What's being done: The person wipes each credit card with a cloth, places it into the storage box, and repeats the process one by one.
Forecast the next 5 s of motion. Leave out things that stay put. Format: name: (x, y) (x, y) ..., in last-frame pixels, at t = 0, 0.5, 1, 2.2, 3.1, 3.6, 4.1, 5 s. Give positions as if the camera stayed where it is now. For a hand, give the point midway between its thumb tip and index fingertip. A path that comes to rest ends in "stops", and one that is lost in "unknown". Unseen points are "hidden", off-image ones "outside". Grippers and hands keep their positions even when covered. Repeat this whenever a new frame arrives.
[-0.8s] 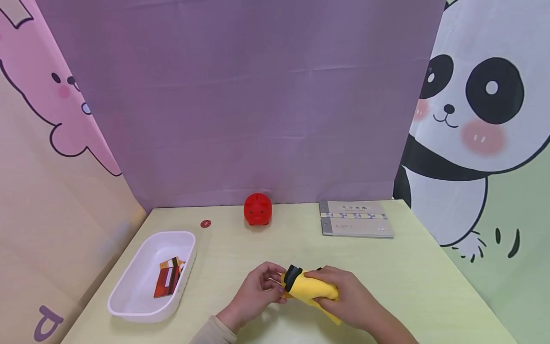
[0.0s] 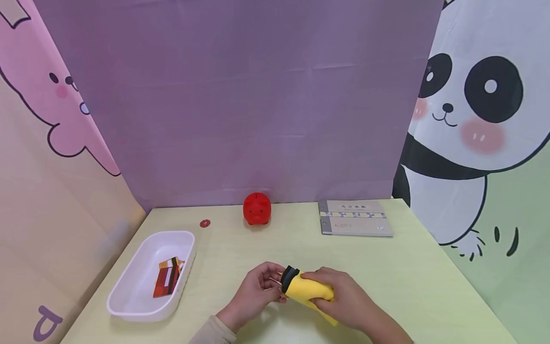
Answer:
yellow handheld tool with black head: (307, 290) (312, 290) (321, 279) (326, 271) (326, 271) (327, 270) (318, 277) (309, 291)
gold credit card: (286, 283) (287, 279) (288, 278) (292, 280) (283, 270) (285, 272) (288, 277) (295, 270)
left hand: (295, 277) (290, 273) (287, 269) (288, 270) (282, 264) (282, 263) (285, 266) (291, 272)
right hand: (315, 285) (320, 286) (329, 276) (335, 267) (335, 266) (336, 265) (327, 273) (318, 288)

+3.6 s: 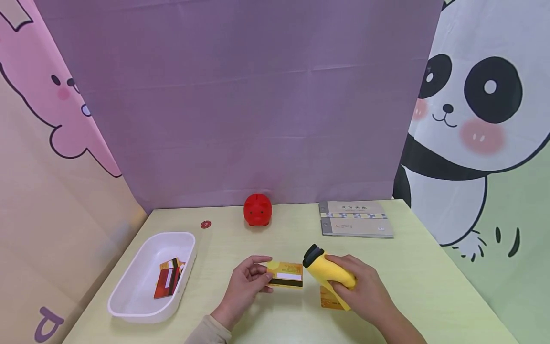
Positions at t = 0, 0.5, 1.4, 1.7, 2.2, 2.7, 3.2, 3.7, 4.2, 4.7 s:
yellow handheld tool with black head: (327, 270) (319, 278) (309, 292) (315, 285) (309, 289) (318, 286) (329, 274) (333, 271) stops
gold credit card: (285, 273) (289, 278) (295, 271) (286, 280) (302, 270) (288, 277) (293, 277) (288, 271) (286, 268) (285, 267)
left hand: (283, 264) (286, 267) (292, 273) (291, 273) (294, 275) (290, 270) (287, 271) (283, 267) stops
right hand: (336, 266) (327, 274) (318, 289) (323, 283) (318, 286) (325, 282) (339, 270) (342, 267) stops

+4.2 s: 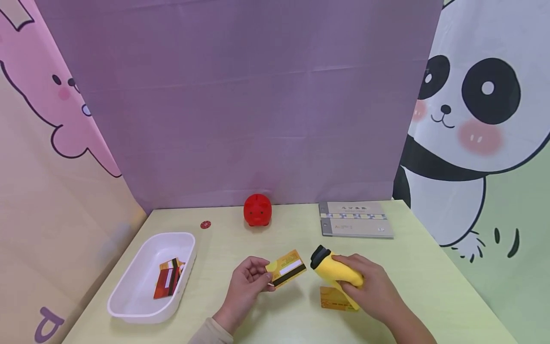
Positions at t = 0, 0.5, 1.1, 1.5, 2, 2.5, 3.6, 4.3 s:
yellow handheld tool with black head: (335, 270) (336, 270) (343, 266) (352, 264) (361, 263) stops
gold credit card: (286, 269) (285, 267) (271, 255) (248, 244) (216, 239) (182, 243) (167, 264) (174, 275)
left hand: (282, 265) (281, 264) (268, 254) (247, 246) (217, 243) (186, 246) (173, 258) (176, 254)
right hand: (343, 266) (344, 265) (351, 262) (359, 261) (367, 259) stops

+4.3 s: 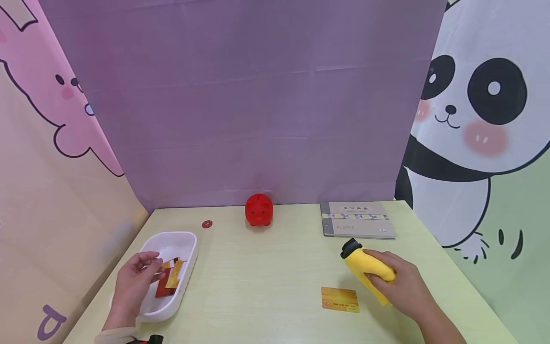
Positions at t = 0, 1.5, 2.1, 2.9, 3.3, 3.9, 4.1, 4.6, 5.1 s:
yellow handheld tool with black head: (366, 264) (390, 260) (391, 259) (392, 259) (391, 260) (390, 260) (389, 260) (370, 263) (347, 262)
gold credit card: (339, 299) (339, 299) (339, 299) (339, 299) (341, 300) (338, 297) (335, 293) (319, 281) (297, 279)
left hand: (177, 253) (296, 259) (332, 279) (341, 291) (340, 294) (337, 290) (335, 284) (320, 270) (296, 270)
right hand: (372, 259) (392, 256) (396, 255) (396, 255) (396, 255) (395, 255) (393, 255) (375, 257) (353, 257)

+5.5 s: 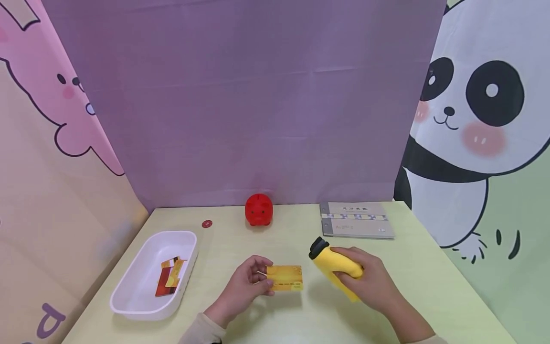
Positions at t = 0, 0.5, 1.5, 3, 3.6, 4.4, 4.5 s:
yellow handheld tool with black head: (333, 263) (322, 271) (312, 283) (308, 289) (316, 287) (323, 277) (323, 277)
gold credit card: (284, 278) (281, 274) (286, 282) (287, 297) (286, 278) stops
left hand: (284, 269) (279, 268) (292, 274) (297, 278) (287, 272) stops
right hand: (341, 258) (330, 268) (320, 279) (317, 286) (325, 283) (330, 274) (330, 273)

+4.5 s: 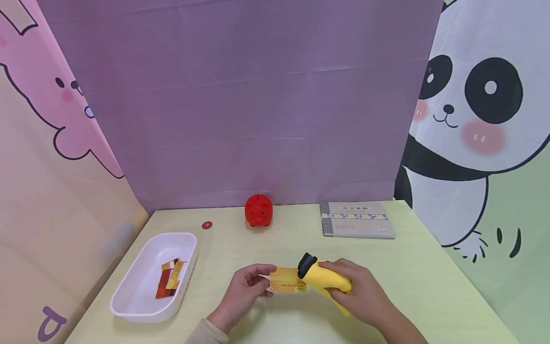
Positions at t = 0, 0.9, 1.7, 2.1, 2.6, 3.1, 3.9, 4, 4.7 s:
yellow handheld tool with black head: (323, 277) (324, 276) (324, 275) (323, 276) (320, 279) (315, 285) (313, 291) (315, 289) (309, 293)
gold credit card: (288, 280) (280, 275) (283, 279) (284, 279) (287, 280) (288, 287) (287, 276) (285, 280) (303, 274)
left hand: (284, 272) (279, 266) (281, 269) (282, 270) (284, 271) (292, 276) (291, 273) (291, 274) (295, 278)
right hand: (330, 274) (332, 272) (331, 271) (331, 272) (327, 275) (323, 282) (321, 287) (323, 285) (319, 289)

